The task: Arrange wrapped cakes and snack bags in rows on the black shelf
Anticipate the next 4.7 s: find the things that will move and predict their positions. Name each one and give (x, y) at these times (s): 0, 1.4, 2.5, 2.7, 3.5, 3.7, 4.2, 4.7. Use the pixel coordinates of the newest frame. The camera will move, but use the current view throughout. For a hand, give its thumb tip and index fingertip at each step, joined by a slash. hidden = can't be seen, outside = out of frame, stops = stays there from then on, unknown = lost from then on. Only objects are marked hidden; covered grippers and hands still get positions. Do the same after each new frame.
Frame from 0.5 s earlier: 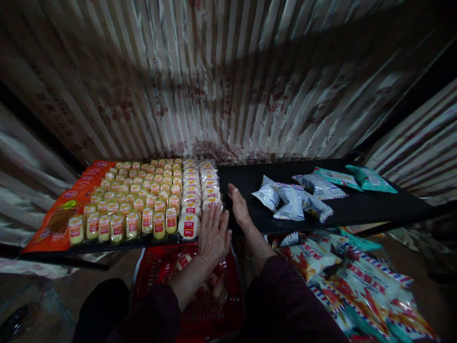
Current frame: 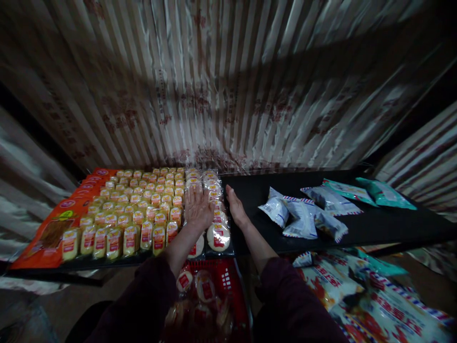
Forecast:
left hand: (212, 202)/(206, 190) (207, 197)/(201, 187) (208, 259)/(208, 237) (209, 256)/(208, 234) (211, 251)/(208, 229) (209, 250)/(208, 229) (210, 251)/(209, 231) (206, 255)/(205, 233)

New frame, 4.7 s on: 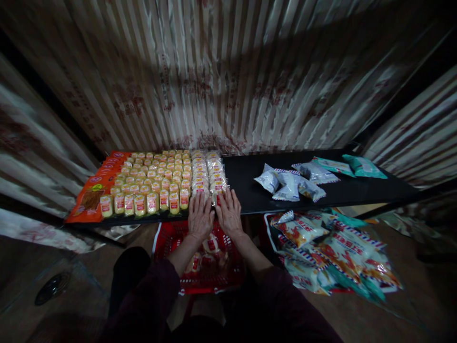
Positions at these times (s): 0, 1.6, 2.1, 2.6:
left hand: (213, 212)/(211, 197) (204, 264)/(205, 262) unknown
right hand: (219, 207)/(219, 193) (208, 260)/(205, 259) (212, 248)/(209, 241) (214, 248)/(214, 242)

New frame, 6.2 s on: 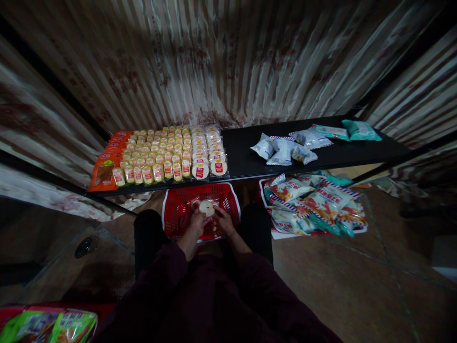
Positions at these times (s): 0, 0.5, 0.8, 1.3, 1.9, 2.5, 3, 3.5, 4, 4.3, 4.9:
round white cake in clear wrapper with red label: (207, 208) (211, 207) (213, 207) (213, 208) (214, 207) (218, 206) (219, 204) (219, 197) (223, 188) (226, 185) (233, 180)
right hand: (212, 214)/(213, 207) (215, 209)/(212, 210) (216, 210)/(215, 209) (216, 209)/(215, 208) (220, 206)/(218, 206) (222, 205)/(221, 203) (224, 203)/(223, 202) (224, 195)/(223, 193) (229, 186)/(227, 185) (231, 182)/(229, 180) (239, 177)/(236, 177)

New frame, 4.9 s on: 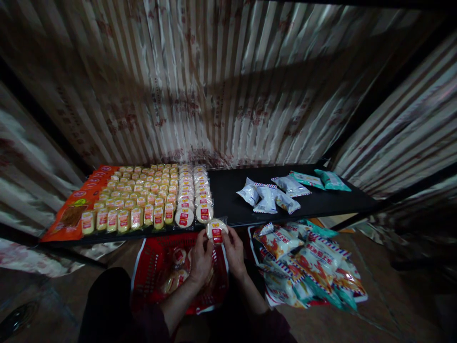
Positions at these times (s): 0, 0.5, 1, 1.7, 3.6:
round white cake in clear wrapper with red label: (216, 232) (220, 225) (223, 209) (226, 190) (216, 170)
left hand: (211, 239)/(209, 230) (213, 233)/(211, 223) (217, 216)/(216, 207) (220, 198)/(222, 193) (217, 173)/(219, 173)
right hand: (222, 230)/(220, 227) (226, 224)/(227, 219) (230, 207)/(230, 203) (233, 190)/(234, 186) (221, 172)/(221, 168)

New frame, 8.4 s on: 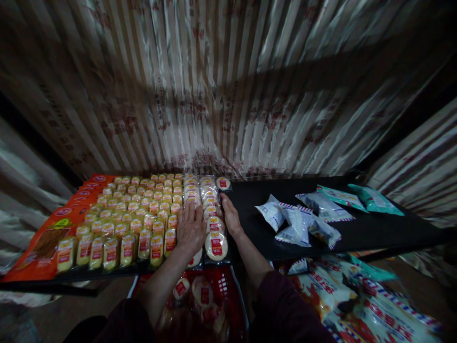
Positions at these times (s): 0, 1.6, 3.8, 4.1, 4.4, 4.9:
round white cake in clear wrapper with red label: hidden hidden (197, 297) (200, 306) (206, 314) (203, 337)
left hand: (205, 220)/(201, 206) (209, 303)/(214, 278) (193, 307)/(190, 290) (194, 320)/(191, 296) (198, 312)/(196, 304) unknown
right hand: (224, 199)/(220, 194) (213, 290)/(207, 272) (204, 301)/(207, 294) (210, 306)/(214, 298) (217, 309)/(217, 293) (215, 315)/(211, 303)

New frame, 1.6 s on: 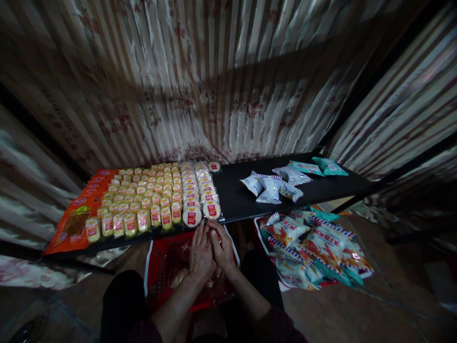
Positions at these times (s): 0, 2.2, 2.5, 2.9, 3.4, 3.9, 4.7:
round white cake in clear wrapper with red label: hidden (202, 252) (204, 256) (210, 257) (208, 265) (207, 264) (209, 261)
left hand: (210, 245)/(213, 230) (199, 259)/(196, 249) (201, 264)/(197, 251) (203, 255)/(202, 252) unknown
right hand: (213, 232)/(207, 224) (207, 253)/(210, 250) (212, 254)/(215, 251) (217, 251)/(216, 245) (215, 249)/(212, 247) (215, 252)/(212, 250) (213, 258)/(212, 244)

